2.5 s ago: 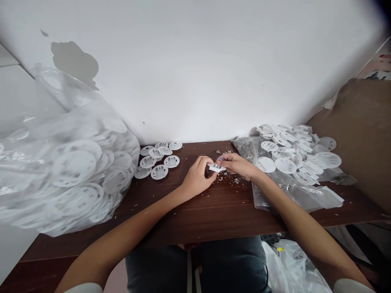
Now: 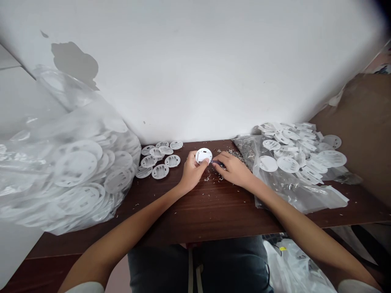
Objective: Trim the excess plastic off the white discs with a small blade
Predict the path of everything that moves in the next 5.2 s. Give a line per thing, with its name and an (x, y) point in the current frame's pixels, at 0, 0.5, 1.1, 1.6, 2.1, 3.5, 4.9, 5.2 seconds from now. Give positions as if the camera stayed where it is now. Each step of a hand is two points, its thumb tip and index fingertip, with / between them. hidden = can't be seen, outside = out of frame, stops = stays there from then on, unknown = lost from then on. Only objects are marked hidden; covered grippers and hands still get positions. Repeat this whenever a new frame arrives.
white plastic disc: (204, 155) (205, 157) (201, 156) (207, 162) (211, 162) (211, 157) (211, 165) (212, 166)
small purple-handled blade: (218, 163) (214, 163) (223, 160) (218, 155) (221, 156) (223, 156) (226, 182) (222, 193)
left hand: (207, 159)/(202, 154) (209, 160)/(204, 157) (208, 158)/(201, 155) (206, 164)/(209, 162) (214, 171)/(213, 157) (204, 158)/(207, 170) (210, 159)/(212, 155) (211, 161)/(214, 157)
right hand: (215, 164)/(213, 163) (215, 165)/(213, 166) (217, 157)/(216, 158) (216, 154)/(219, 162) (214, 159)/(219, 163) (216, 155)/(219, 159) (217, 177)/(227, 180) (213, 194)/(214, 192)

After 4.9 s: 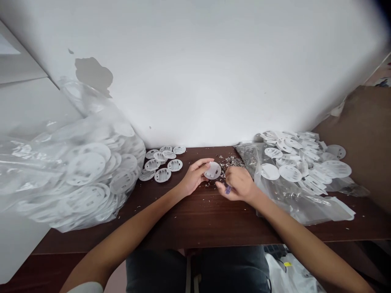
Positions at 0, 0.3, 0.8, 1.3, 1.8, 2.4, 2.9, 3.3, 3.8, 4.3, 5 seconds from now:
small purple-handled blade: (227, 187) (223, 199) (211, 176) hidden hidden hidden hidden hidden hidden hidden hidden
left hand: (211, 165)/(213, 160) (213, 166)/(216, 162) (209, 164)/(213, 161) (211, 167)/(214, 162) (211, 167)/(214, 164) (210, 167)/(214, 165) (210, 167)/(215, 165) (211, 168)/(215, 164) (212, 169)/(216, 165) (211, 169)/(215, 168) (210, 169)/(214, 171)
right hand: (218, 183)/(228, 186) (213, 199)/(214, 197) (208, 191)/(200, 192) (210, 197)/(201, 189) (210, 198)/(205, 193) (209, 199)/(211, 196) (209, 200)/(211, 196) (210, 201)/(211, 197) stops

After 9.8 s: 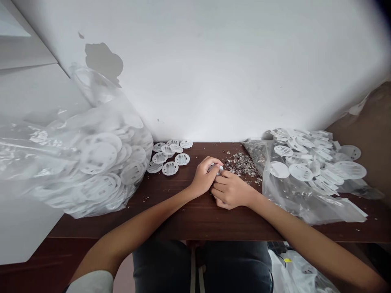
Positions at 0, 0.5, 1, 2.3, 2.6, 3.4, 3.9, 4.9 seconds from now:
small purple-handled blade: hidden (220, 171) (227, 177) (229, 172) (229, 173) (230, 172) (231, 172) (237, 161)
left hand: (218, 165)/(222, 166) (217, 164)/(222, 164) (218, 160)/(221, 162) (219, 161)/(221, 162) (212, 155)/(219, 165) (218, 160)/(219, 165) (216, 159)/(218, 163) (218, 162)/(218, 163)
right hand: (214, 195)/(218, 194) (214, 196)/(218, 195) (222, 176)/(224, 177) (221, 169)/(228, 173) (220, 170)/(228, 174) (220, 170)/(227, 174) (223, 168)/(225, 171) (249, 155)/(243, 157)

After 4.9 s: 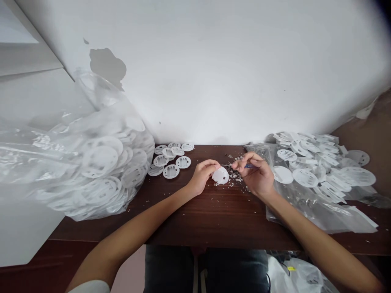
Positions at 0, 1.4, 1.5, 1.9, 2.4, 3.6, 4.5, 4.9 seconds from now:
white plastic disc: (221, 175) (217, 177) (213, 178) (203, 174) (205, 174) (220, 166) (219, 168) (166, 143)
small purple-handled blade: (239, 166) (242, 165) (242, 165) (236, 169) (234, 181) (239, 169) (242, 169) (257, 149)
left hand: (220, 166)/(220, 167) (218, 164)/(217, 169) (219, 164)/(217, 170) (209, 155)/(203, 167) (210, 156)/(207, 165) (217, 160)/(219, 157) (217, 159)/(220, 158) (170, 138)/(168, 139)
right hand: (251, 160)/(246, 162) (254, 158)/(248, 161) (254, 157)/(248, 160) (238, 167)/(232, 171) (226, 176)/(225, 178) (233, 166)/(229, 158) (235, 164)/(233, 165) (257, 145)/(251, 143)

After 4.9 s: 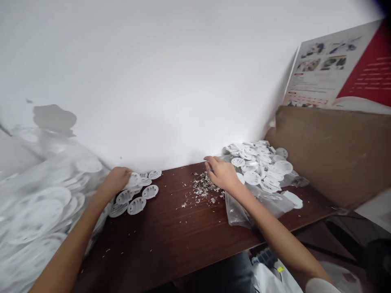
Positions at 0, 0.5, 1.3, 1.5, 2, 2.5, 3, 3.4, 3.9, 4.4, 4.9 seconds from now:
small purple-handled blade: (211, 167) (222, 170) (238, 175) (242, 174) (247, 172) (213, 165) (220, 177) (220, 176) (220, 177) (217, 173) (203, 176)
white plastic disc: hidden hidden (234, 176) (236, 175) (236, 180) (193, 179) (180, 178) (179, 179) (176, 180) (177, 181) (182, 185)
right hand: (208, 164)/(206, 162) (239, 186)/(240, 177) (236, 175)/(238, 172) (234, 176)/(237, 175) (245, 172)/(244, 169) (207, 171)/(204, 170) (220, 180)/(220, 181) (220, 180)/(219, 180) (220, 180)/(220, 181) (213, 174)/(215, 175) (198, 177)/(197, 176)

